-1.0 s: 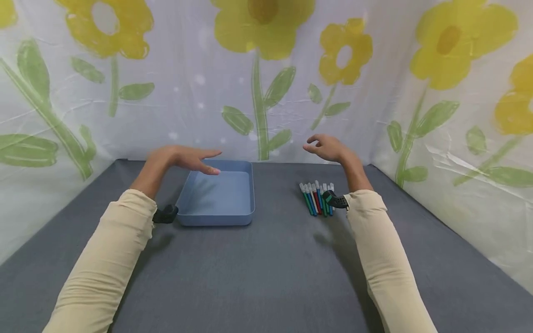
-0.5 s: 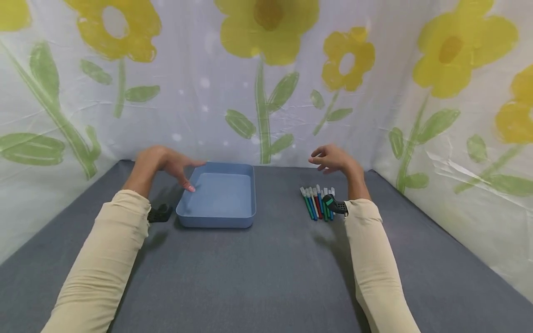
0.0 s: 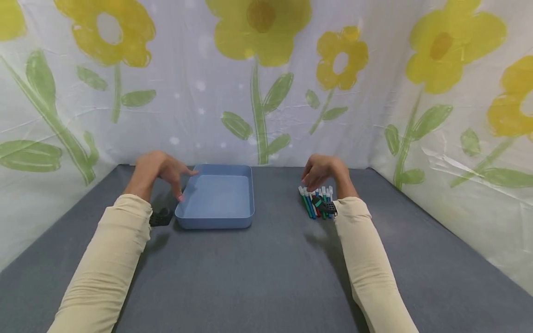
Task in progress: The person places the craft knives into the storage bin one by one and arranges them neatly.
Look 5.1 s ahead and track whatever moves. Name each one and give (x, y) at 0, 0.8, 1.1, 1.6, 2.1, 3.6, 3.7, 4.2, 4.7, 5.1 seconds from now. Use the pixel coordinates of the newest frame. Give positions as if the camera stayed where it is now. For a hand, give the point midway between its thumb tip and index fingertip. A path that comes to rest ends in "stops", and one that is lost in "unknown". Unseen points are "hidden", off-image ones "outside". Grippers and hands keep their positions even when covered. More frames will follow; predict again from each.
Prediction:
teal green craft knife: (306, 203) (304, 201) (304, 200) (300, 199) (302, 186) (262, 185) (258, 184) (232, 189) (207, 199) (197, 203)
right hand: (298, 182) (298, 195) (298, 198) (296, 198) (301, 179) (254, 180) (250, 180) (225, 186) (202, 192) (194, 195)

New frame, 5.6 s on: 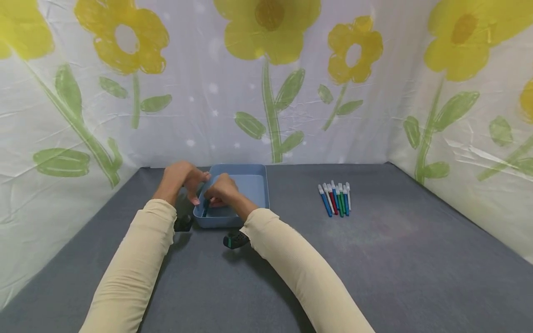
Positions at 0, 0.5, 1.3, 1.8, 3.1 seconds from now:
right hand: (205, 196) (208, 194) (215, 182) (226, 174) (305, 150)

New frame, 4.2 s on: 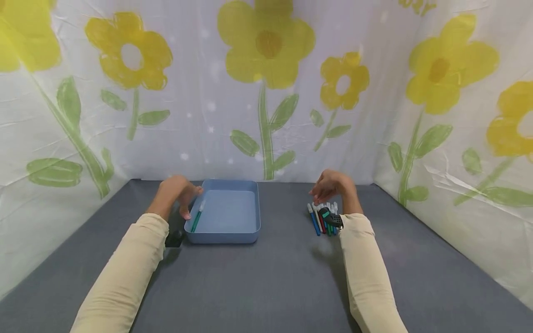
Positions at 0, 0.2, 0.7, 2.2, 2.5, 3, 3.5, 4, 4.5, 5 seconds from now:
blue craft knife: (314, 219) (314, 219) (314, 219) (308, 205) (302, 197) (298, 194) (282, 191) (255, 199) (229, 201) (212, 210)
right hand: (306, 193) (306, 199) (305, 202) (303, 202) (296, 192) (292, 189) (274, 184) (247, 195) (223, 199) (208, 206)

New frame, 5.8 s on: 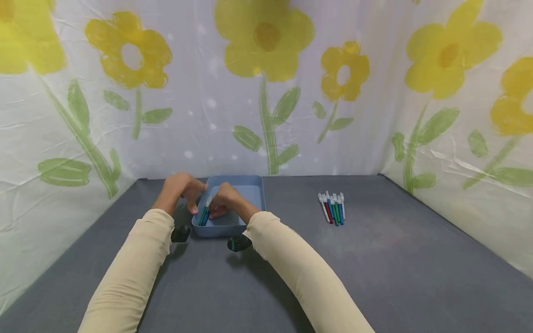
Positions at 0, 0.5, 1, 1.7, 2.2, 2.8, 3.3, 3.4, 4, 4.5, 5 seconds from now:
white craft knife: (324, 208) (324, 208) (324, 208) (324, 208) (324, 208) (324, 208) (322, 207) (322, 207) (322, 207) (322, 196) (317, 196)
right hand: (207, 208) (207, 208) (214, 197) (237, 185) (282, 185) (316, 194) (315, 195) (315, 196) (316, 198) (315, 190) (309, 191)

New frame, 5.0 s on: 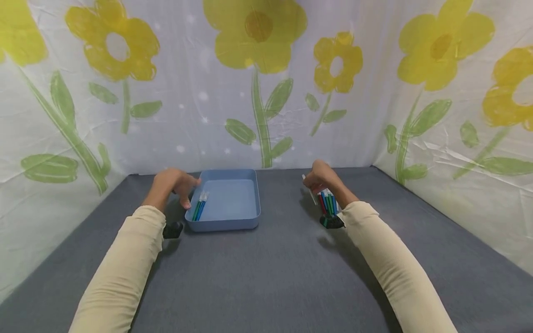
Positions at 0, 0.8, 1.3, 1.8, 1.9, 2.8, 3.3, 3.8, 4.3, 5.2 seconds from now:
white craft knife: (310, 190) (284, 190) (259, 191) (234, 198) (230, 199) (206, 209) stops
right hand: (303, 184) (277, 185) (252, 185) (226, 192) (223, 194) (203, 203) (205, 200) (206, 185) (220, 183) (299, 181)

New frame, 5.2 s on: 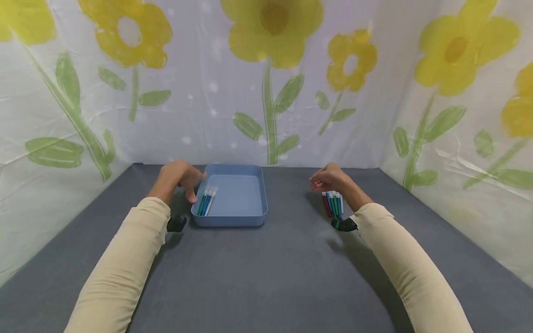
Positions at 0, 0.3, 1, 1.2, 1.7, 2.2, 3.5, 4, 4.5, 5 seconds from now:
red craft knife: (326, 204) (326, 204) (323, 201) (321, 201) (322, 201) (322, 194) (294, 189) (267, 190) (241, 195) (219, 203)
right hand: (305, 180) (316, 184) (314, 190) (312, 192) (312, 193) (313, 187) (284, 180) (258, 181) (234, 184) (218, 194)

